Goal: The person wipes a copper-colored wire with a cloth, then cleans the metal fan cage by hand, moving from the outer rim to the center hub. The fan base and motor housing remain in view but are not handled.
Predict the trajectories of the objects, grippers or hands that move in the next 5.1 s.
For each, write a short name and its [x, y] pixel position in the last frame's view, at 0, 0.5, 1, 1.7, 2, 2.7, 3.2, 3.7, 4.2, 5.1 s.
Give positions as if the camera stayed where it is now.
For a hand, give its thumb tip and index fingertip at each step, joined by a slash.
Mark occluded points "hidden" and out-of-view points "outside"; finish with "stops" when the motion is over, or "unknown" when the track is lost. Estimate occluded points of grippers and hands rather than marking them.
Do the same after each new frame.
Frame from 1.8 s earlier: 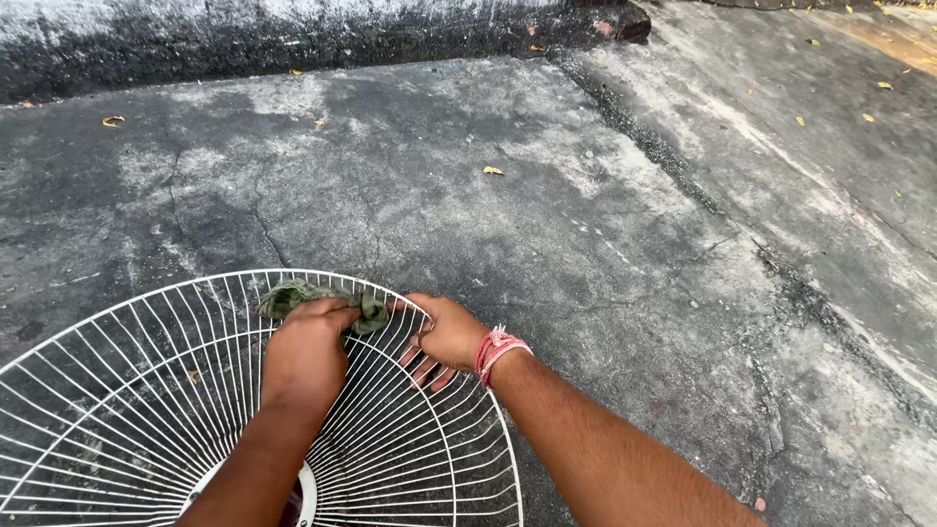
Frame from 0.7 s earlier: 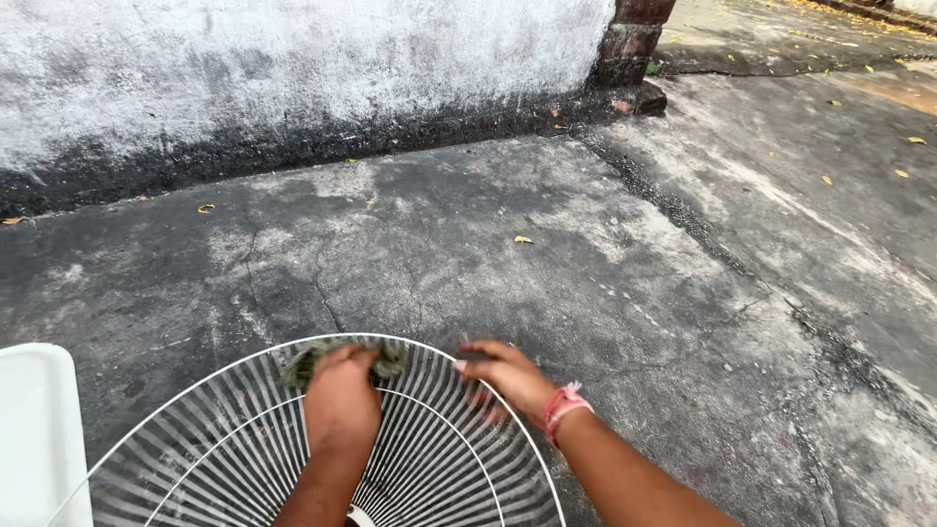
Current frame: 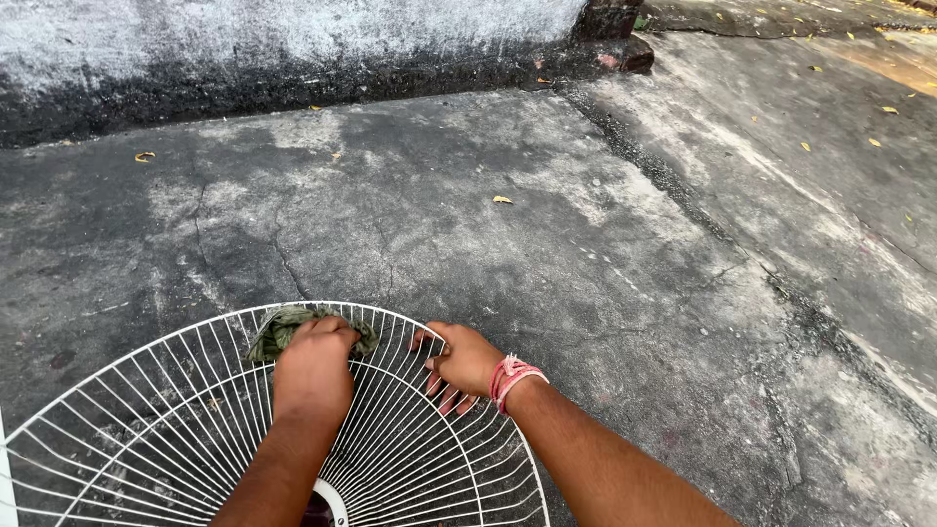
green cloth: [305, 328] [349, 324] [353, 341] [190, 372] [227, 391] [236, 374] [213, 360] [222, 382] [198, 418] [195, 382]
white wire fan cage: [286, 495] [288, 487] [287, 493] [287, 498] [290, 508] [293, 507] [284, 513] outside [276, 520] [276, 510]
left hand: [326, 367]/[353, 341] [366, 356]/[392, 326] [367, 370]/[401, 341] [175, 393]/[167, 352] [219, 423]/[221, 384] [215, 413]/[231, 381] [203, 396]/[207, 368] [209, 412]/[217, 382] [191, 436]/[194, 411] [188, 407]/[196, 383]
right hand: [428, 363]/[413, 349] [429, 359]/[416, 340] [432, 363]/[418, 335] [395, 359]/[401, 310] [228, 524]/[283, 421] [244, 501]/[287, 416] [239, 497]/[283, 411] [232, 502]/[277, 417] [264, 462]/[296, 400] [263, 457]/[290, 402]

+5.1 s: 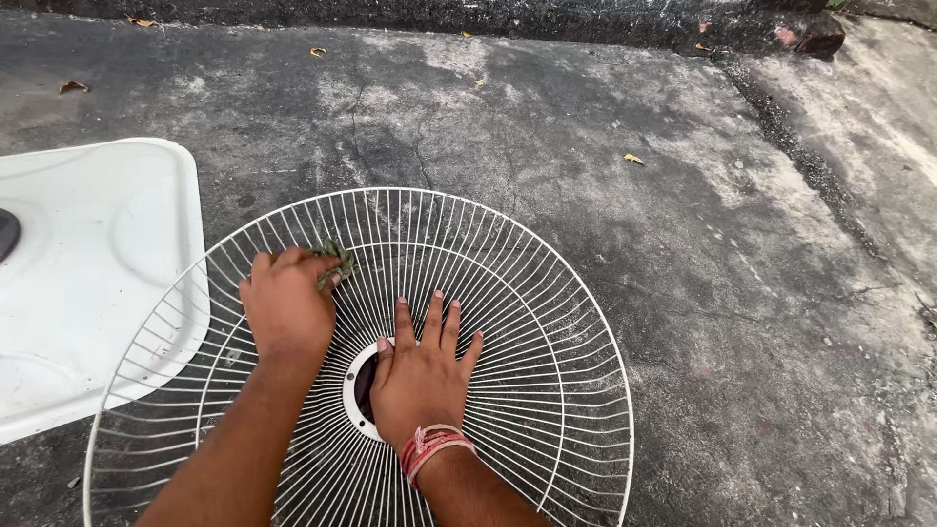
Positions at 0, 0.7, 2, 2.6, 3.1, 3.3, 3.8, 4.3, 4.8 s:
green cloth: [334, 263] [346, 291] [326, 296] [319, 272] [332, 269] [325, 254] [332, 260] [333, 268] [331, 243]
left hand: [326, 283]/[334, 264] [341, 313]/[353, 291] [323, 319]/[326, 301] [319, 291]/[313, 272] [314, 292]/[324, 272] [309, 287]/[318, 264] [317, 283]/[323, 265] [340, 292]/[331, 276] [310, 268]/[326, 245]
right hand: [385, 338]/[409, 301] [385, 342]/[407, 303] [390, 331]/[418, 297] [390, 360]/[434, 338] [381, 353]/[404, 302] [377, 356]/[377, 311] [378, 359]/[377, 311] [337, 392]/[409, 318] [342, 400]/[413, 318]

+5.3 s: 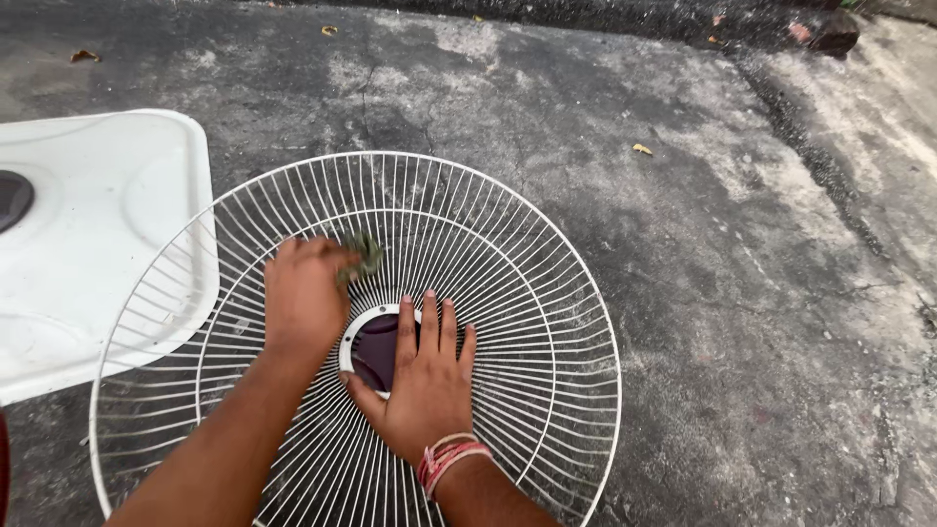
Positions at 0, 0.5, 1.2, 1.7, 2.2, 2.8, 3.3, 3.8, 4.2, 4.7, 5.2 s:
green cloth: [360, 258] [367, 271] [354, 264] [361, 263] [345, 234] [327, 248] [361, 255] [362, 255] [347, 223] [362, 261] [357, 285]
left hand: [336, 278]/[357, 255] [351, 294]/[361, 268] [347, 285]/[352, 266] [356, 288]/[359, 267] [331, 261]/[341, 241] [329, 265]/[326, 246] [354, 274]/[362, 255] [356, 279]/[364, 257] [334, 241]/[344, 223] [358, 276]/[359, 257] [355, 303]/[351, 283]
right hand: [346, 373]/[418, 298] [348, 369]/[416, 298] [345, 377]/[424, 304] [347, 373]/[428, 301] [345, 376]/[427, 305] [350, 384]/[438, 318] [341, 376]/[413, 302] [343, 375]/[415, 302] [341, 374]/[414, 298] [338, 370]/[416, 296] [334, 386]/[419, 309]

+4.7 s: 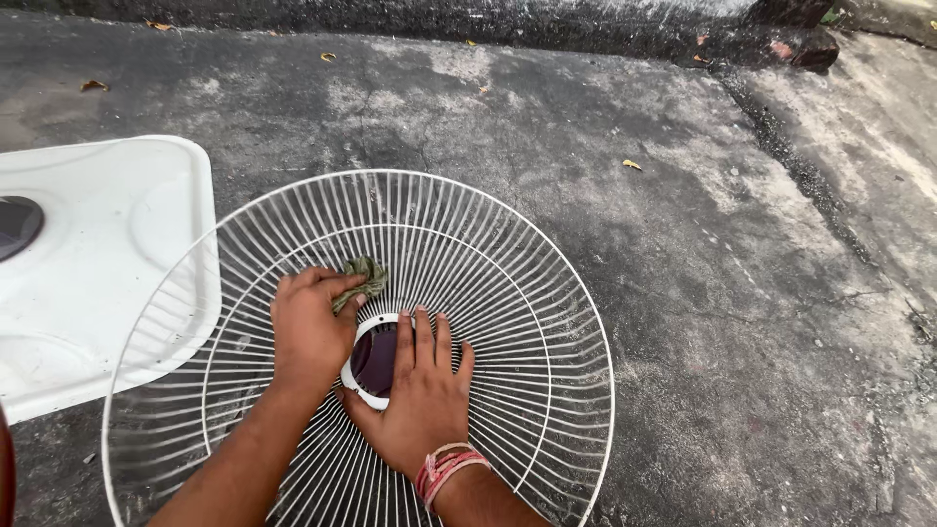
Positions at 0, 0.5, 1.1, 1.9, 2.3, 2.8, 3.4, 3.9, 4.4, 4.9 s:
green cloth: [362, 281] [356, 305] [342, 257] [364, 279] [351, 290] [328, 239] [339, 244] [349, 291] [330, 258] [344, 272]
left hand: [357, 296]/[358, 277] [354, 323]/[350, 303] [332, 279]/[333, 261] [364, 290]/[359, 278] [362, 298]/[351, 289] [324, 257]/[325, 240] [338, 260]/[335, 245] [347, 299]/[344, 280] [324, 274]/[324, 257] [332, 289]/[337, 270]
right hand: [339, 390]/[415, 314] [336, 406]/[419, 327] [337, 403]/[412, 323] [335, 391]/[383, 311] [328, 395]/[402, 312] [330, 387]/[402, 309] [333, 387]/[373, 311] [340, 384]/[389, 319] stops

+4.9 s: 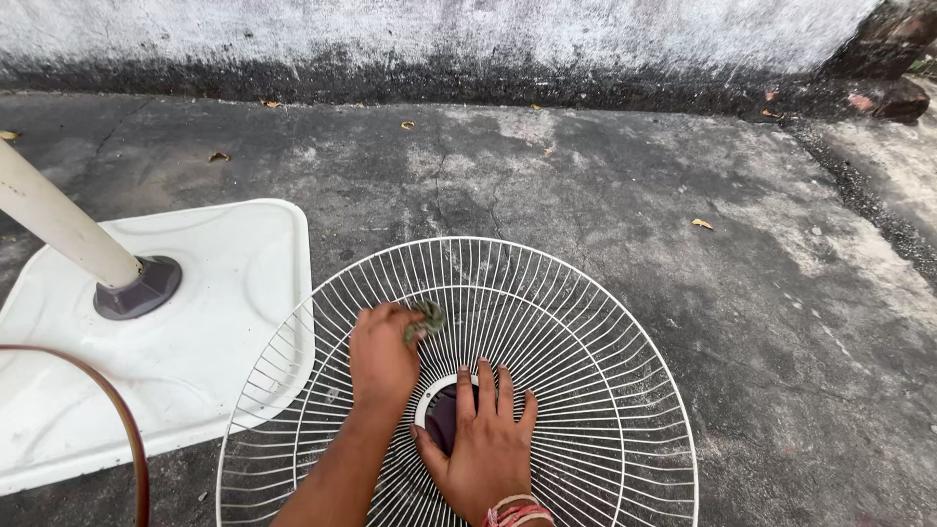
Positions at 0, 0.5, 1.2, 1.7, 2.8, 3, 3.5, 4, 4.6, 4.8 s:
green cloth: [425, 321] [449, 334] [438, 316] [435, 299] [415, 300] [425, 328] [429, 319] [430, 310] [430, 309] [419, 298]
left hand: [413, 337]/[419, 319] [440, 345]/[439, 327] [428, 339]/[433, 321] [426, 318]/[428, 299] [404, 313]/[408, 294] [420, 345]/[421, 325] [426, 325]/[424, 310] [411, 323]/[422, 305] [412, 325]/[424, 305] [405, 313]/[411, 291]
right hand: [420, 430]/[470, 372] [438, 405]/[479, 369] [438, 414]/[470, 357] [440, 413]/[472, 358] [417, 419]/[467, 359] [416, 420]/[463, 360] [410, 424]/[479, 364] [404, 436]/[477, 367] stops

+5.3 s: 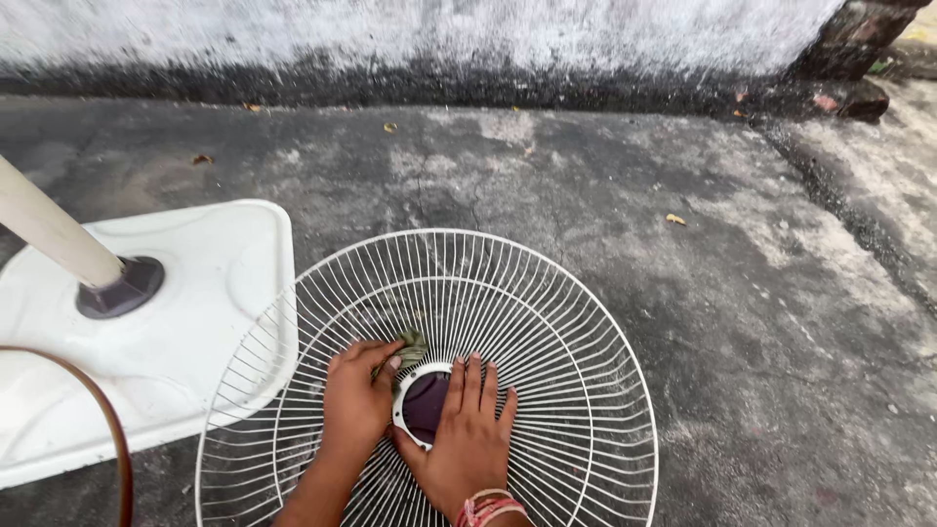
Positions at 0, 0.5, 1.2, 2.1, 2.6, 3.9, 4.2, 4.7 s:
green cloth: [407, 351] [409, 343] [402, 357] [419, 341] [422, 343] [416, 352] [409, 379] [407, 376]
left hand: [398, 359]/[401, 339] [409, 350]/[405, 338] [412, 360]/[408, 353] [411, 350]/[418, 340] [416, 346]/[418, 339] [407, 358]/[412, 344] [402, 388]/[410, 362] [396, 391]/[404, 363]
right hand: [391, 426]/[468, 359] [391, 465]/[474, 374] [389, 467]/[474, 370] [397, 469]/[477, 363] [403, 474]/[481, 363] [398, 455]/[481, 374] [397, 471]/[468, 368] [398, 477]/[474, 373]

